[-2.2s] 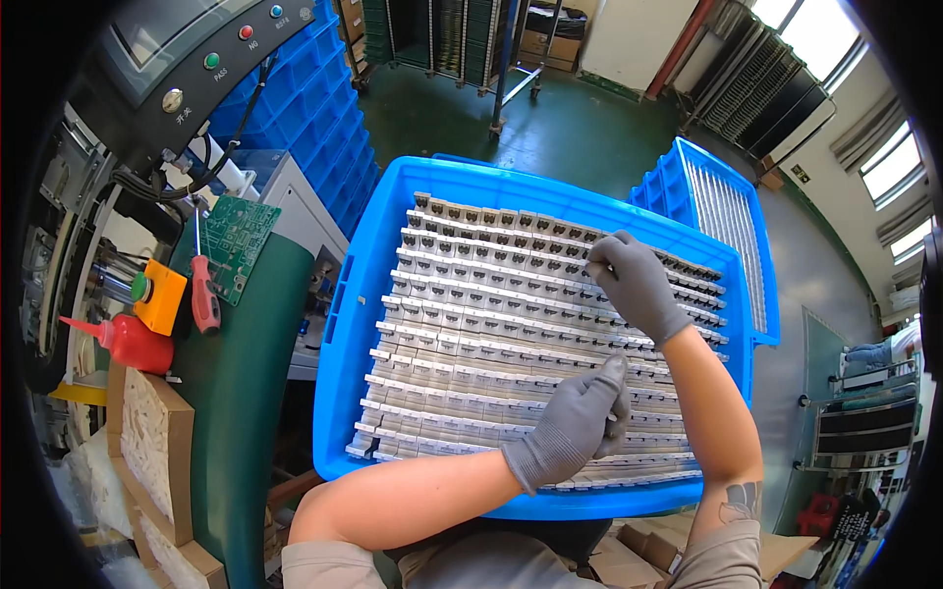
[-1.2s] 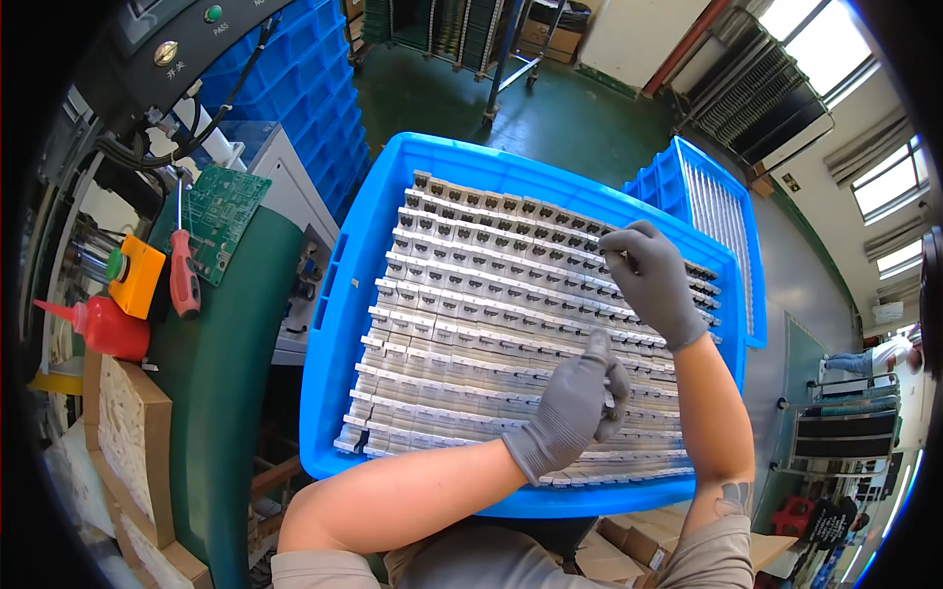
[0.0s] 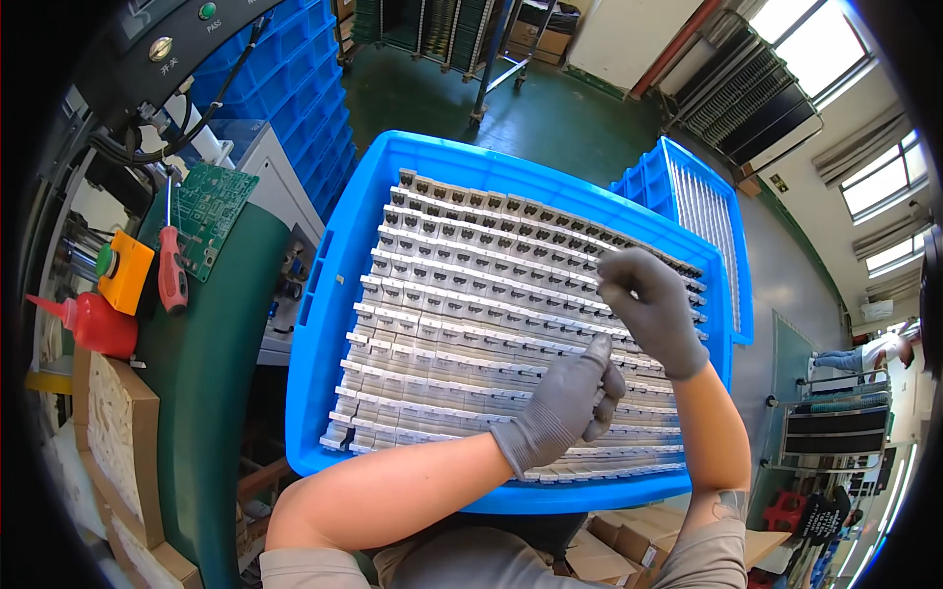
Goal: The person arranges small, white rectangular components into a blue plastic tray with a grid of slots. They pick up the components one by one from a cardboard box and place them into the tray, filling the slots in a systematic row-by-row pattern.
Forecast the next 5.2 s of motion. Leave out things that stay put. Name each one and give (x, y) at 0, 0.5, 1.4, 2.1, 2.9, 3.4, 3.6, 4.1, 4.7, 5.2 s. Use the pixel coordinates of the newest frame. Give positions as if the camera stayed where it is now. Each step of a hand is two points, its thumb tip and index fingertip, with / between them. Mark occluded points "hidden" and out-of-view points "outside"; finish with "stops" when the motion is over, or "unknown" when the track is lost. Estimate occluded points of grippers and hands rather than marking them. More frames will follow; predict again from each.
left hand: (597, 333)/(613, 389) (608, 345)/(620, 402) (575, 320)/(611, 368) (595, 329)/(608, 374) (604, 334)/(616, 379) (578, 320)/(611, 371) (565, 315)/(608, 365) (578, 328)/(597, 372) (599, 346)/(606, 369) (603, 355)/(603, 385)
right hand: (607, 286)/(606, 277) (557, 252)/(558, 249) (606, 379)/(596, 360) (616, 305)/(608, 298) (540, 246)/(543, 242) (571, 255)/(560, 247) (600, 339)/(587, 322) (600, 367)/(603, 359) (611, 368)/(613, 355) (709, 280)/(711, 283)

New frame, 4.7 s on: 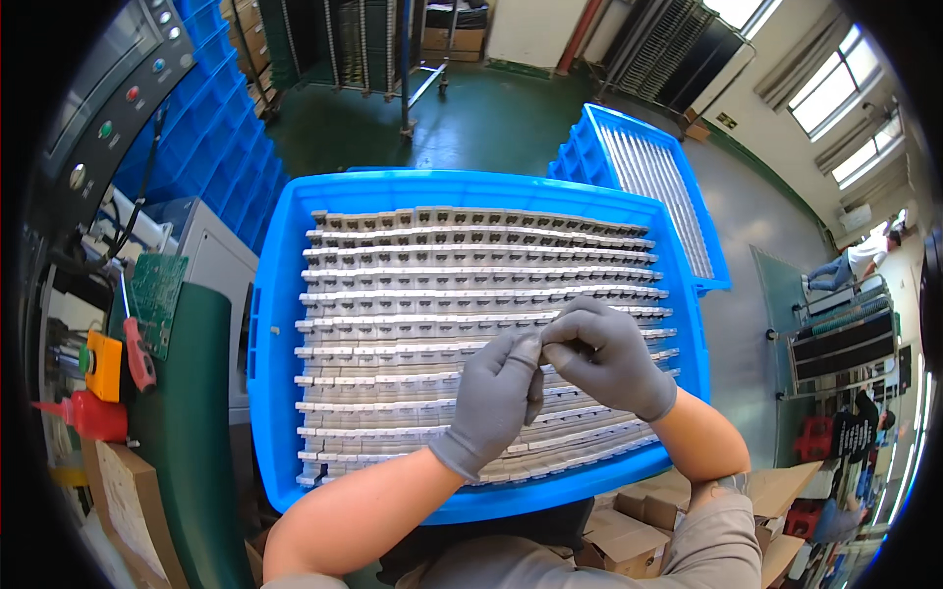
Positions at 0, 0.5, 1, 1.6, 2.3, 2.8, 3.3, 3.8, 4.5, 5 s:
left hand: (530, 336)/(547, 356) (537, 344)/(550, 373) (527, 347)/(542, 375) (502, 331)/(543, 372) (515, 333)/(548, 385) (517, 335)/(548, 378) (523, 333)/(551, 381) (526, 337)/(551, 385) (507, 331)/(554, 371) (523, 336)/(557, 380)
right hand: (550, 355)/(547, 342) (655, 234)/(659, 236) (654, 228)/(654, 229) (651, 234)/(648, 220) (552, 377)/(547, 365) (569, 335)/(574, 322) (645, 228)/(647, 224) (644, 227)/(645, 227) (611, 271)/(600, 249) (558, 382)/(547, 363)

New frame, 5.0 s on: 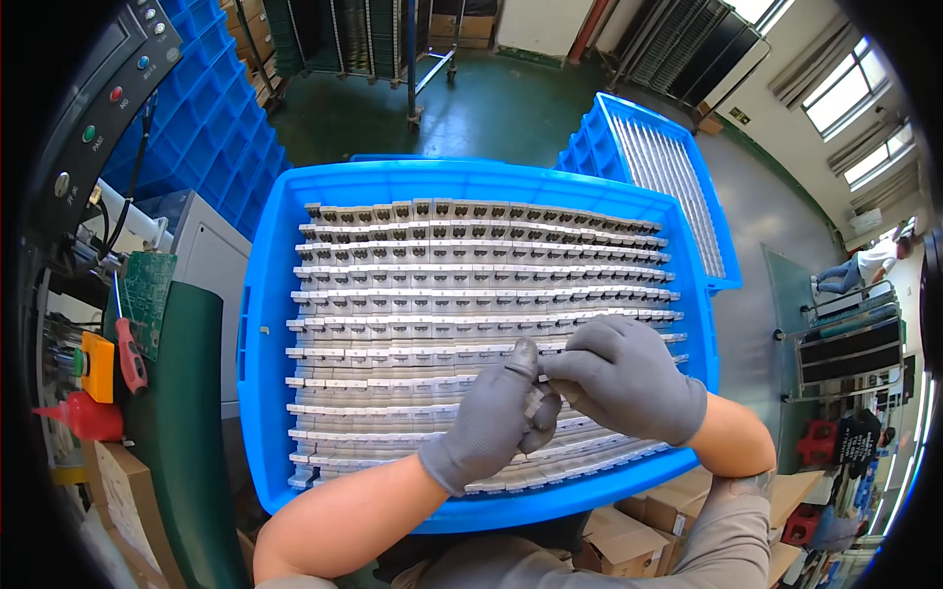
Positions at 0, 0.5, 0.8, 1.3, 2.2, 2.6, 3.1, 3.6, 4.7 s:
left hand: (526, 341)/(560, 390) (543, 353)/(567, 381) (549, 359)/(569, 387) (550, 363)/(568, 391) (540, 353)/(565, 380) (542, 355)/(565, 383) (544, 357)/(566, 386) (543, 355)/(566, 383) (530, 334)/(570, 360)
right hand: (560, 393)/(550, 373) (640, 260)/(638, 256) (651, 225)/(651, 222) (648, 224)/(648, 224) (654, 238)/(643, 230) (655, 240)/(646, 231) (654, 240)/(646, 231) (652, 241)/(642, 231) (542, 411)/(543, 391)

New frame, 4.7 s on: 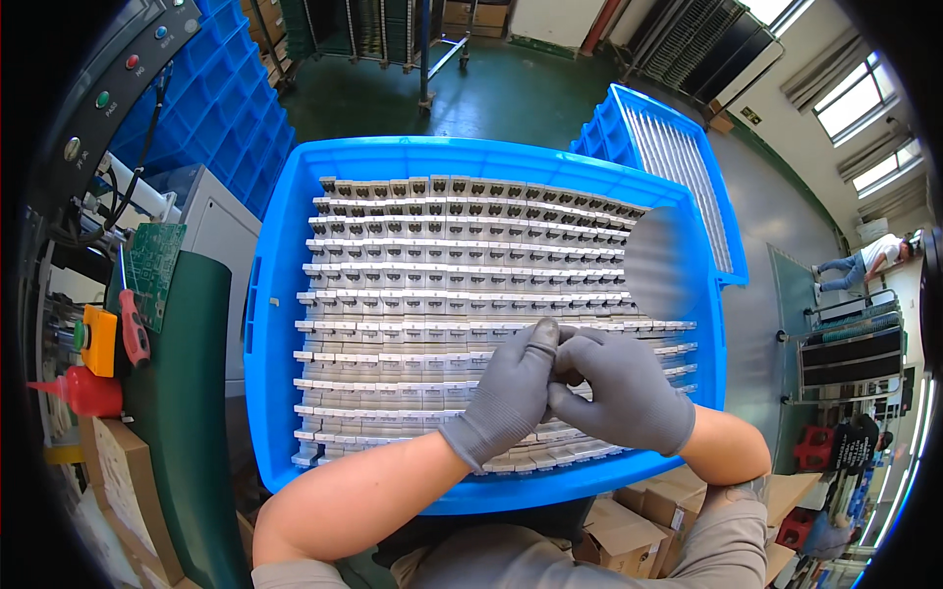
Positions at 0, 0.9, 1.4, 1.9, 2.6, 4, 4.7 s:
left hand: (546, 311)/(584, 341) (564, 336)/(577, 368) (563, 340)/(577, 371) (558, 334)/(576, 368) (528, 310)/(574, 340) (555, 333)/(575, 365) (545, 323)/(572, 362)
right hand: (556, 390)/(557, 370) (663, 218)/(664, 213) (648, 213)/(646, 210) (655, 224)/(645, 215) (580, 346)/(568, 324) (634, 211)/(633, 208) (644, 221)/(633, 213)

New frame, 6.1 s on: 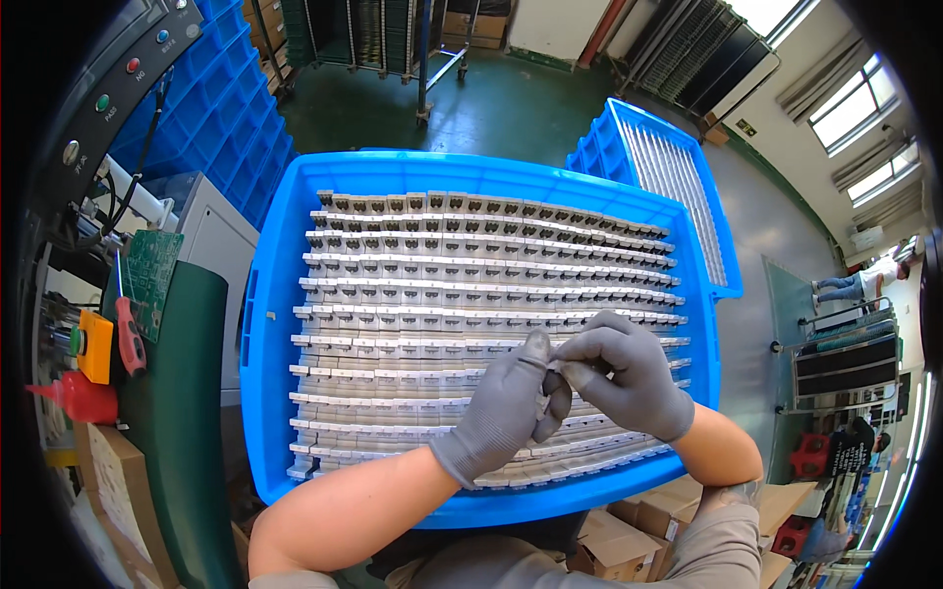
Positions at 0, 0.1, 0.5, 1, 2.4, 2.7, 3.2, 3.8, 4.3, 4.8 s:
left hand: (542, 331)/(570, 381) (556, 340)/(571, 379) (545, 340)/(562, 375) (551, 344)/(566, 380) (559, 353)/(571, 384) (558, 353)/(569, 385) (560, 352)/(572, 383) (560, 344)/(569, 372) (552, 337)/(568, 367) (558, 344)/(564, 375)
right hand: (568, 374)/(563, 361) (570, 371)/(571, 353) (565, 375)/(567, 365) (563, 377)/(572, 363) (620, 220)/(623, 219) (621, 217)/(623, 217) (625, 228)/(620, 223) (628, 238)/(614, 226) (628, 237)/(617, 224) (571, 373)/(570, 355)

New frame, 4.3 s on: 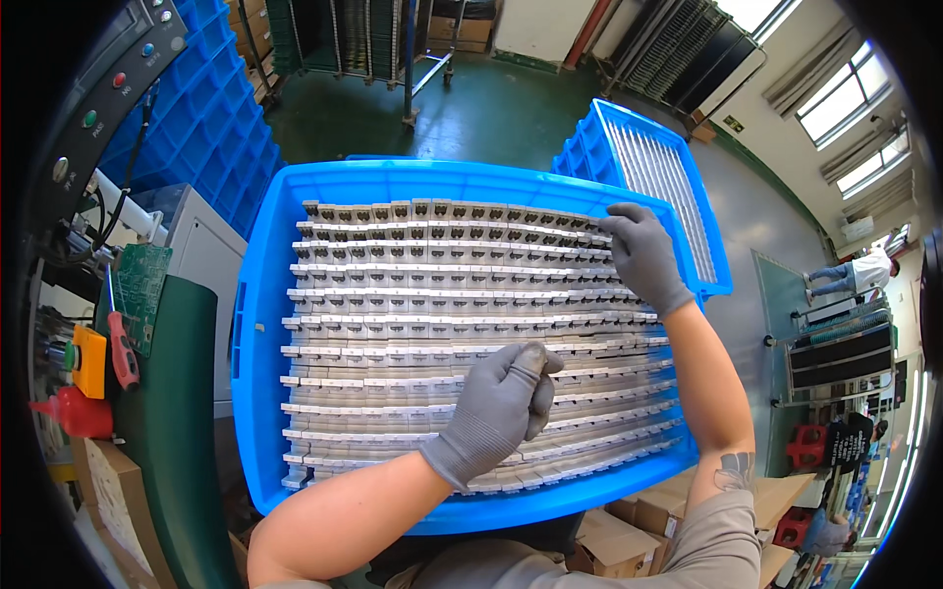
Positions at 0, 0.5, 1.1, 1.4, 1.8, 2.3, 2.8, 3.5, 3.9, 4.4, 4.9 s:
small white component: hidden (551, 370) (596, 248) (578, 235) (574, 238) hidden hidden hidden hidden hidden hidden
small white component: hidden hidden hidden hidden hidden hidden hidden hidden (551, 359) (565, 232) hidden
left hand: (538, 342)/(556, 371) (544, 348)/(552, 379) (552, 362)/(558, 376) (558, 366)/(563, 379) (561, 367)/(567, 381) (562, 370)/(564, 386) (518, 334)/(556, 369) (520, 327)/(563, 373) (536, 339)/(557, 368) (553, 353)/(566, 378) (554, 356)/(568, 378)
right hand: (613, 238)/(602, 226) (559, 377)/(556, 359) (596, 262)/(600, 257) (581, 238)/(582, 233) (578, 239)/(577, 234) (581, 238)/(579, 235) (590, 251)/(578, 242) (549, 381)/(541, 364) (565, 354)/(560, 344) (571, 233)/(573, 230) (569, 233)/(566, 229)

